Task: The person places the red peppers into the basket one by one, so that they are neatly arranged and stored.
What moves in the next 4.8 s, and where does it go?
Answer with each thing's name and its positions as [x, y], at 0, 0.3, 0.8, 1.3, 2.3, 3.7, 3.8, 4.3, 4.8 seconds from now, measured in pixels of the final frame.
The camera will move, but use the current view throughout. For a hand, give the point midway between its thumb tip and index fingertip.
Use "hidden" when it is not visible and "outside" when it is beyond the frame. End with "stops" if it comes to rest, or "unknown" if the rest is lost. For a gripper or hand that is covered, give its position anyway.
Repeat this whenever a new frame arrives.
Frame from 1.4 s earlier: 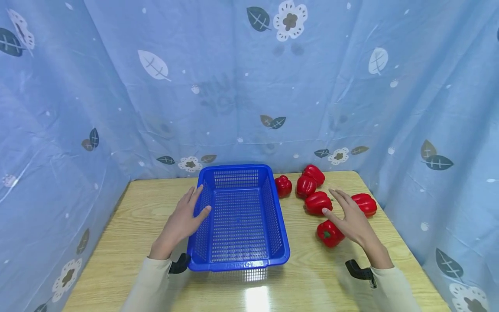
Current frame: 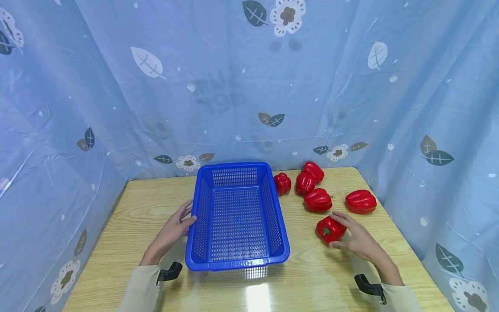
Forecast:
red bell pepper: [331, 229] [329, 228] [328, 228] [329, 225] [318, 197] [260, 186] [256, 186] [236, 179] [226, 180]
right hand: [332, 231] [331, 232] [331, 230] [332, 225] [321, 195] [264, 183] [260, 182] [240, 177] [231, 177]

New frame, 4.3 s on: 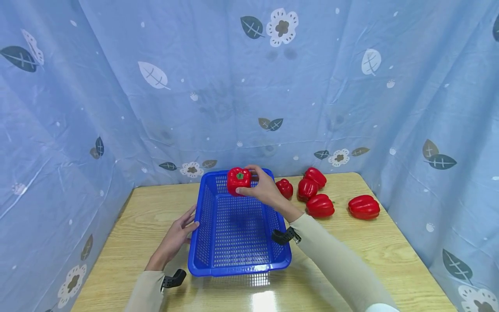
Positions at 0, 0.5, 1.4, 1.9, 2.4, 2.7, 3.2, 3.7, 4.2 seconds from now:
red bell pepper: [239, 181] [230, 183] [224, 191] [225, 195] stops
right hand: [242, 179] [233, 180] [227, 189] [227, 193] [228, 194] [228, 190] [230, 184] [238, 182] [256, 183]

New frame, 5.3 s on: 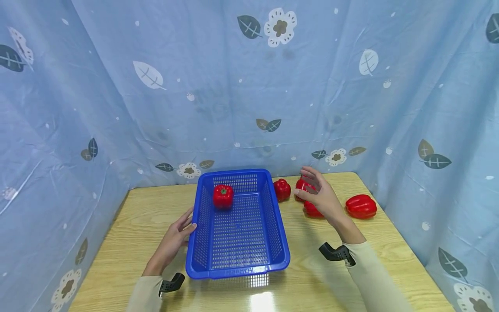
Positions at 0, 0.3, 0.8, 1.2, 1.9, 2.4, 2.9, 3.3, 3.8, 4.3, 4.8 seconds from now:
red bell pepper: [361, 206] [361, 206] [361, 206] [361, 206] [361, 206] [361, 206] [361, 206] [361, 208] [361, 207] [360, 208] [352, 198]
right hand: [301, 179] [318, 182] [338, 184] [355, 186] [377, 193] [383, 198] [384, 202] [382, 207] [376, 207] [373, 206] [362, 197]

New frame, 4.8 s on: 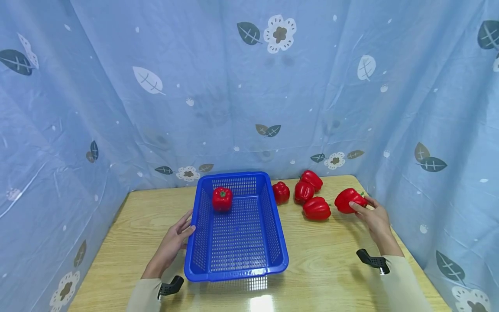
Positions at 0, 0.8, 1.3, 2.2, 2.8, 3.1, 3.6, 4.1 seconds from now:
red bell pepper: [350, 201] [332, 184] [316, 183] [293, 190] [280, 191] [274, 190] [262, 192] [255, 191]
right hand: [360, 199] [344, 183] [326, 180] [299, 188] [286, 190] [279, 188] [267, 190] [258, 188]

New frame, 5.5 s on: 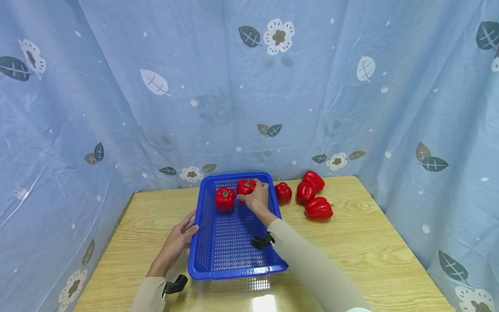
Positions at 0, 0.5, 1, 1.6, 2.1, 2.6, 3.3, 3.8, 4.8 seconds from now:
right hand: [248, 188] [246, 192] [244, 194] [242, 188] [240, 184] [242, 185] [265, 187] [285, 191] [322, 197]

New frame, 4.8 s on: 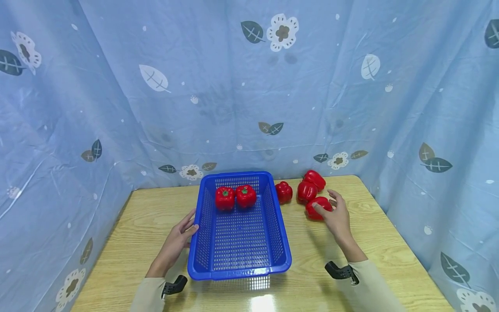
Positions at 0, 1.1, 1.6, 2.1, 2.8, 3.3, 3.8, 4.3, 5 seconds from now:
red bell pepper: [318, 209] [318, 209] [320, 210] [320, 210] [320, 211] [320, 206] [316, 200] [311, 195] [300, 191]
right hand: [324, 197] [336, 206] [333, 207] [330, 206] [330, 205] [330, 200] [326, 194] [320, 191] [305, 184]

